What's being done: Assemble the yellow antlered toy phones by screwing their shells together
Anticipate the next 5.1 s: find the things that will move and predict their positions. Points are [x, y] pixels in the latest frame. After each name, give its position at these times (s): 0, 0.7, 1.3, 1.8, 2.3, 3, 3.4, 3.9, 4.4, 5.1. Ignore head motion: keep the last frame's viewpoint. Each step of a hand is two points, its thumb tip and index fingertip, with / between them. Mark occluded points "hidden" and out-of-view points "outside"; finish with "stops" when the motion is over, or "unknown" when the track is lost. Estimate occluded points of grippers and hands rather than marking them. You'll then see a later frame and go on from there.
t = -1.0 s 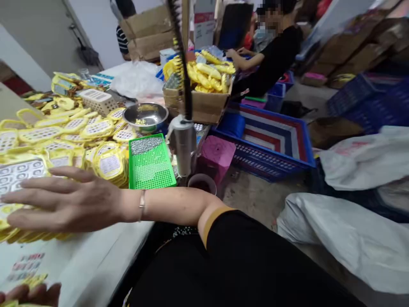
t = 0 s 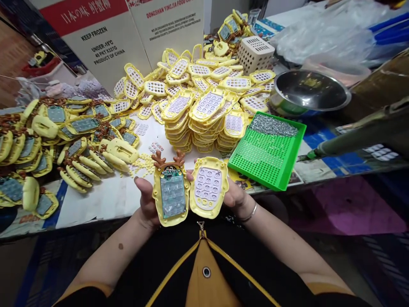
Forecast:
yellow antlered phone shell with circuit board: [171, 194] [175, 190] [180, 175] [189, 174] [191, 187] [196, 182] [198, 182] [199, 178] stops
yellow keypad shell: [208, 188] [198, 181] [191, 176] [196, 175] [202, 188] [200, 186] [199, 189] [201, 183] stops
left hand: [138, 179]/[190, 178] [144, 171]/[198, 176] [188, 184]/[187, 165] [194, 171]/[198, 161] [191, 172]/[194, 163] [193, 180]/[188, 165] [198, 176]/[195, 167] [192, 172]/[189, 163] [193, 175]/[190, 166] [200, 180]/[193, 169]

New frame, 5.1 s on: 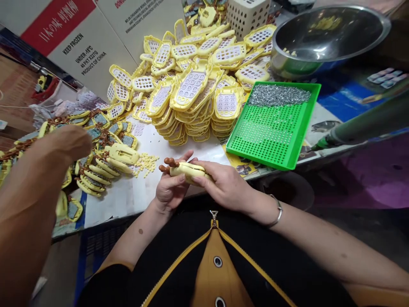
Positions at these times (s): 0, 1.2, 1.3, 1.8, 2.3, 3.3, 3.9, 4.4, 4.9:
yellow antlered phone shell with circuit board: [189, 171] [201, 167] [203, 171] [209, 167] [215, 170] [208, 172] [181, 164] [223, 168] [224, 167]
yellow keypad shell: [191, 177] [202, 170] [204, 174] [210, 170] [216, 173] [209, 175] hidden hidden hidden
gray electric screwdriver: [369, 125] [369, 125] [369, 125] [369, 125] [369, 125] [369, 125] [369, 125] outside outside
left hand: [189, 175]/[183, 164] [200, 178]/[199, 162] [202, 180]/[204, 164] [204, 177]/[208, 163] [207, 176]/[210, 163] [201, 181]/[201, 173] [173, 164]/[182, 159] [221, 162]/[228, 155] [229, 160]/[230, 157]
right hand: [195, 178]/[192, 174] [201, 171]/[203, 160] [201, 171]/[204, 167] [213, 172]/[218, 148] [215, 172]/[224, 169] [213, 172]/[225, 166] [181, 183]/[194, 188] [375, 115]/[389, 86] [292, 109]/[301, 97]

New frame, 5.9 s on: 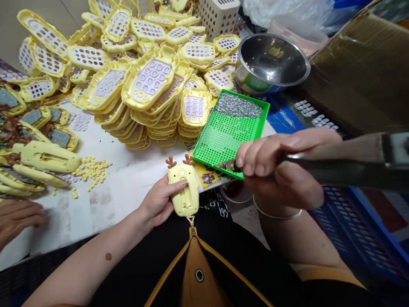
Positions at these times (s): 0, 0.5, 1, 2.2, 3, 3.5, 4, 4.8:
yellow antlered phone shell with circuit board: [184, 189] [184, 191] [183, 191] [183, 197] [178, 200] [182, 201] [179, 191] [176, 178]
gray electric screwdriver: hidden [278, 184] hidden hidden [220, 198] hidden hidden [338, 140]
left hand: [190, 182]/[189, 172] [192, 185]/[191, 174] [193, 184]/[192, 172] [192, 192]/[192, 181] [190, 194]/[190, 185] [193, 196]/[192, 187] [183, 180]/[184, 172] [173, 169]/[175, 161]
right hand: [275, 167]/[287, 150] [211, 191]/[215, 177] unknown

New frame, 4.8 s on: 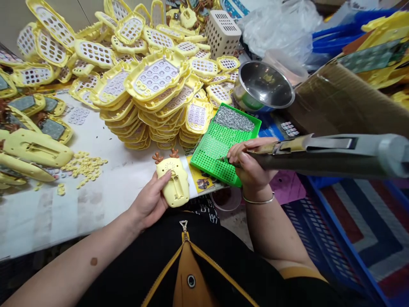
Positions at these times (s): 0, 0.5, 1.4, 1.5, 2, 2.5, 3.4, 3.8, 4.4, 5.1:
yellow antlered phone shell with circuit board: [173, 181] [172, 179] [173, 180] [173, 181] [172, 180] [172, 180] [172, 181] [173, 183] [149, 240] outside
gray electric screwdriver: [323, 156] [327, 176] [293, 245] [297, 252] [324, 144] [312, 158] [251, 262] [255, 245] hidden hidden
left hand: [172, 172]/[173, 164] [170, 169]/[170, 161] [174, 170]/[171, 165] [174, 170]/[171, 165] [174, 169]/[171, 162] [173, 169]/[171, 163] [172, 171]/[169, 166] [172, 172]/[170, 167] [140, 275]/[158, 212] outside
right hand: [238, 153]/[247, 147] [254, 171]/[269, 162] [197, 227]/[211, 229] [207, 232]/[215, 234] [243, 149]/[250, 143] [245, 158]/[254, 151] [173, 236]/[179, 245] [184, 233]/[186, 235] [183, 246]/[179, 211] [57, 193]/[67, 180]

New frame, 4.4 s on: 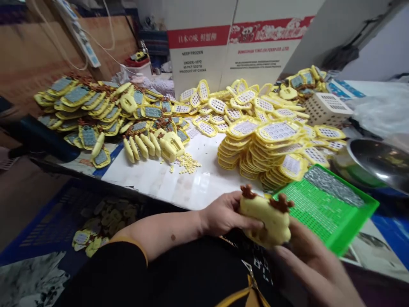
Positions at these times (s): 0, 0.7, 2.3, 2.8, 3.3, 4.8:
yellow antlered phone shell with circuit board: [265, 219] [123, 181] hidden hidden hidden hidden
yellow antlered phone shell with circuit board: hidden hidden [191, 165] hidden hidden [248, 195]
yellow keypad shell: [277, 132] [277, 132] [245, 153] [236, 196] [263, 198] [241, 202]
left hand: [270, 230]/[265, 208] [133, 185]/[136, 176] [172, 149]/[207, 152] unknown
right hand: [279, 249]/[272, 223] [182, 164]/[182, 161] [248, 180]/[241, 173] [262, 214]/[247, 176] [279, 215]/[257, 180] [250, 203]/[237, 191]

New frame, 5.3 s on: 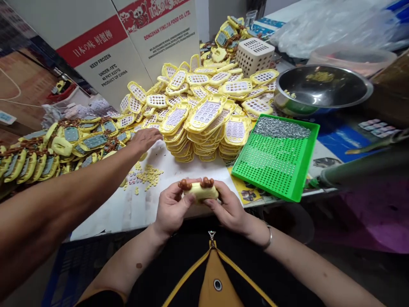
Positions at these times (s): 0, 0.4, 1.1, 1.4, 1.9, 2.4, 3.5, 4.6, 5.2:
gray electric screwdriver: [364, 168] [364, 168] [364, 168] [364, 168] [364, 168] outside [379, 118] hidden [350, 177]
yellow antlered phone shell with circuit board: [200, 191] [211, 183] [184, 173] [196, 180] [196, 177] [226, 196] [227, 193] [224, 198] [224, 197]
yellow keypad shell: [201, 198] [212, 192] [182, 183] [196, 192] hidden hidden hidden hidden hidden
left hand: [197, 192]/[198, 183] [205, 193]/[205, 172] [172, 166]/[181, 161] [189, 182]/[193, 170] [178, 167]/[194, 161] [229, 190]/[232, 186] [235, 190]/[238, 184] [233, 191]/[233, 183] [233, 192]/[233, 183]
right hand: [204, 200]/[201, 187] [216, 191]/[214, 175] [194, 194]/[197, 195] [197, 193]/[204, 195] [198, 197]/[194, 202] outside/[392, 157] [281, 148]/[288, 138] unknown

